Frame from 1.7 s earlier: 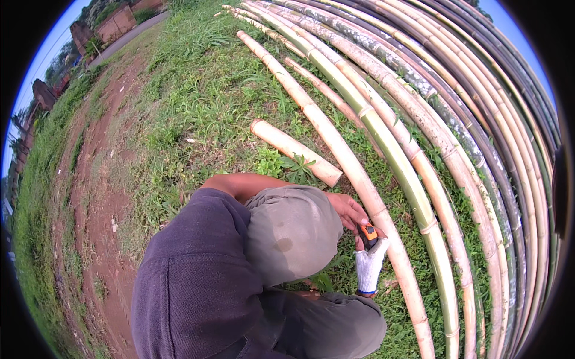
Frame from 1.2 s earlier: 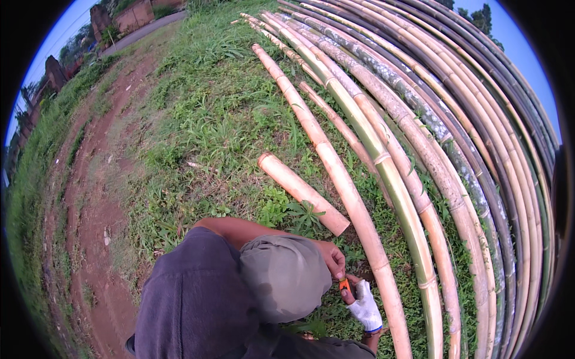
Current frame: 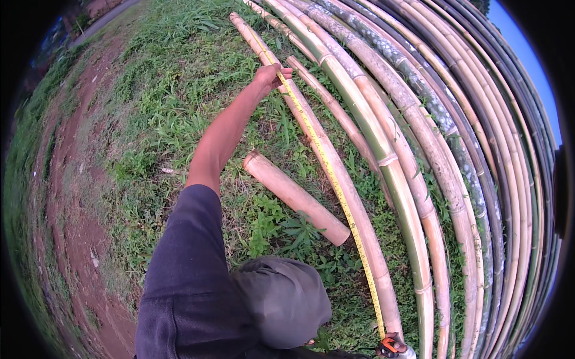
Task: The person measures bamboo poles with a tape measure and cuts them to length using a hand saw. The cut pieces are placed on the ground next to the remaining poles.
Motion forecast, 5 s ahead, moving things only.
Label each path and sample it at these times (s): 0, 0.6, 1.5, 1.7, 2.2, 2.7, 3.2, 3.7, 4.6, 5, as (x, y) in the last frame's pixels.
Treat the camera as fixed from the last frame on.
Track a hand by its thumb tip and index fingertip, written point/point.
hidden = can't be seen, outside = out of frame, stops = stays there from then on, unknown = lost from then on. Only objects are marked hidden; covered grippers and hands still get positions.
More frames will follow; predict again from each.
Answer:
orange and black tape measure: (388, 347) (368, 212) (393, 279) (387, 262) (377, 206) (367, 186) (364, 199) (337, 142) (341, 160) (391, 289)
left hand: (279, 64)/(283, 68) (262, 142)/(257, 134) (254, 140)/(252, 141) (251, 146)/(249, 148) (254, 141)/(251, 145) (255, 141)/(252, 145) (256, 140)/(253, 143) (258, 140)/(255, 142) (258, 135)/(255, 138) (306, 164)/(314, 150)
right hand: (393, 338)/(379, 331) (373, 198)/(364, 195) (399, 272)/(386, 267) (396, 253)/(382, 249) (382, 193)/(372, 192) (372, 171)/(363, 173) (369, 185)/(359, 184) (338, 126)/(331, 132) (343, 147)/(339, 152) (389, 287)/(388, 282)

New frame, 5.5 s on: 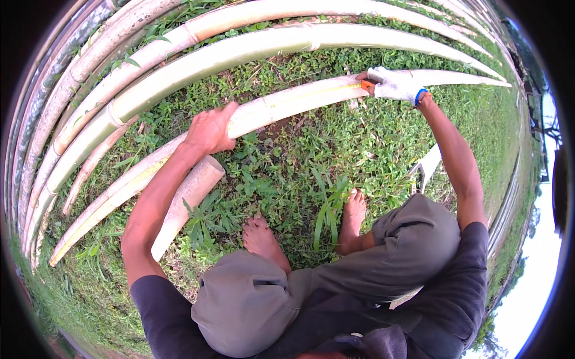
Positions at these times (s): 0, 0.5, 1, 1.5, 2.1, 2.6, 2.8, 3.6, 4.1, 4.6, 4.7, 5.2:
orange and black tape measure: (368, 86) (380, 92) (379, 89) (394, 89) (403, 96) (400, 100) (399, 99) (398, 95) (394, 92) stops
long pale bamboo pole: (279, 105) (264, 127) (272, 120) (315, 105) (321, 128) (380, 117) stops
left hand: (228, 143)/(232, 108) (124, 214)/(118, 187) (151, 206)/(137, 165) (257, 145)/(262, 107) (127, 238)/(116, 212) (158, 233)/(142, 191) (239, 191)/(233, 139) (299, 139)/(294, 109) (370, 107)/(356, 93) (365, 111)/(351, 90) (364, 110)/(350, 90) (381, 106)/(375, 87)
right hand: (368, 89)/(361, 79) (380, 96)/(371, 85) (381, 98)/(372, 83) (396, 95)/(387, 83) (405, 101)/(399, 91) (399, 102)/(397, 96) (399, 101)/(396, 96) (402, 99)/(398, 90) (397, 96)/(396, 88) stops

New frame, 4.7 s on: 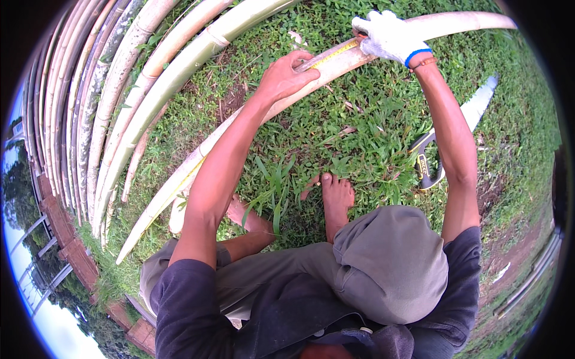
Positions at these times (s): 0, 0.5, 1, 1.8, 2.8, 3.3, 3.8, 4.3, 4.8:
orange and black tape measure: (361, 38) (363, 38) (372, 35) (376, 34) (372, 29) (371, 27) (372, 28) (294, 28) (284, 147)
hand saw: (470, 112) (470, 112) (470, 112) (466, 163) (365, 148) (371, 134) (370, 138) (435, 154) (355, 97)
left hand: (318, 76)/(307, 56) (332, 64)/(329, 42) (359, 51)/(373, 24) (361, 48)/(371, 19) (358, 42)/(368, 15) (358, 42)/(367, 15) (358, 43)/(368, 16) (288, 52)/(285, 29) (279, 154)/(292, 132)
right hand: (365, 40)/(361, 30) (368, 42)/(362, 31) (369, 44)/(379, 22) (447, 198)/(440, 183) (386, 226)/(379, 207) (398, 263)/(403, 237) (409, 237)/(416, 216) (387, 197)/(391, 176) (369, 180)/(371, 164)

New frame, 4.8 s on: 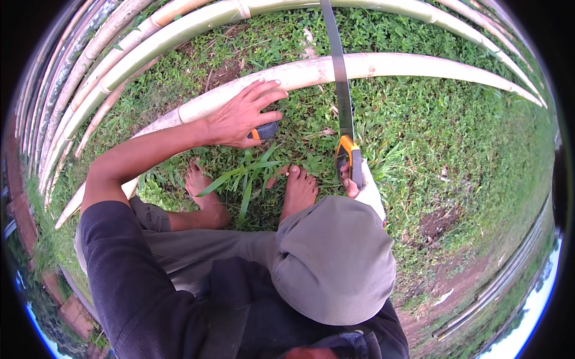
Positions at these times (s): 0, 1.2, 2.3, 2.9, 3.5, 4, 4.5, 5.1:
orange and black tape measure: (263, 131) (175, 159) (182, 170) (159, 197) (143, 172) (148, 171) (175, 163) (254, 163)
hand saw: (344, 103) (421, 173) (419, 165) stops
left hand: (255, 137)/(276, 118) (179, 173)/(187, 141) (144, 188)/(148, 187) (139, 188)/(144, 183) (107, 191)/(101, 180) (155, 176)/(146, 161) (186, 172)/(176, 152) (220, 172)/(224, 164)
right hand: (339, 181)/(343, 167) (364, 178)/(387, 162) (193, 177)/(186, 163) (171, 200)/(163, 187) (168, 162)/(158, 149) (174, 164)/(163, 150) (184, 165)/(181, 136) (254, 179)/(253, 151)

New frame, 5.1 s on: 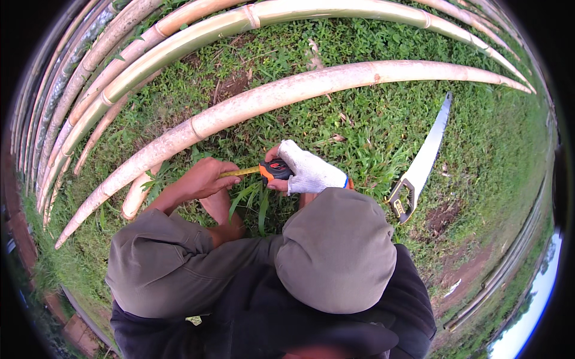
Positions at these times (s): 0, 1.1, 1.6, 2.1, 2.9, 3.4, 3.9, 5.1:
orange and black tape measure: (275, 171) (391, 187) stops
long pale bamboo pole: (287, 91) (287, 91) (287, 91) (286, 99) (282, 81) (297, 83) (320, 77) (338, 92)
short bamboo piece: (139, 190) (139, 190) (139, 190) (145, 184) (160, 208) (239, 142) (378, 151) (325, 115)
left hand: (239, 182)/(241, 174) (329, 79)/(305, 71) (204, 145)/(196, 150) (152, 204)/(139, 193) (135, 234)/(137, 201) (222, 156)/(264, 123) (309, 98)/(304, 70) (332, 107)/(333, 73)
right hand: (275, 186)/(272, 160) (399, 205)/(408, 189) (330, 147)/(327, 130) (282, 115)/(278, 107) (268, 86)/(264, 82) (313, 159)/(310, 125) (356, 204)/(373, 185) (389, 204)/(398, 192)

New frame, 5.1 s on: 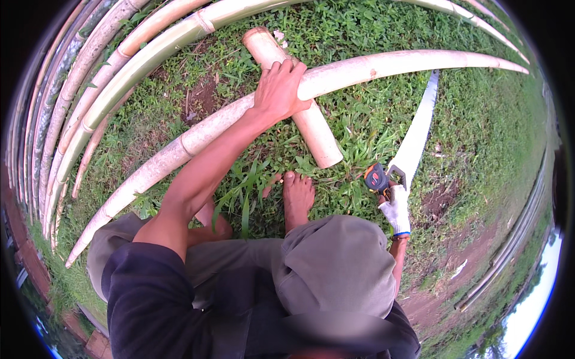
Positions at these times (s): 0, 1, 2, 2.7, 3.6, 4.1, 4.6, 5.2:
long pale bamboo pole: (310, 83) (320, 80) (327, 93) (329, 91) (322, 89) (320, 87) (320, 83) (327, 83)
hand saw: (411, 148) (455, 192) (367, 144) (369, 153) (373, 177) (367, 168) (369, 167) (370, 152)
left hand: (306, 100)/(303, 64) (310, 100)/(308, 64) (321, 110)/(312, 83) (320, 110)/(309, 85) (317, 108)/(304, 76) (314, 109)/(303, 75) (314, 104)/(304, 74) (319, 106)/(307, 71)
right hand: (380, 194)/(389, 180) (448, 249)/(450, 233) (364, 205)/(373, 189) (361, 214)/(376, 185) (370, 231)/(377, 209) (368, 230)/(376, 207) (367, 227)/(374, 204) (368, 214)/(372, 191)

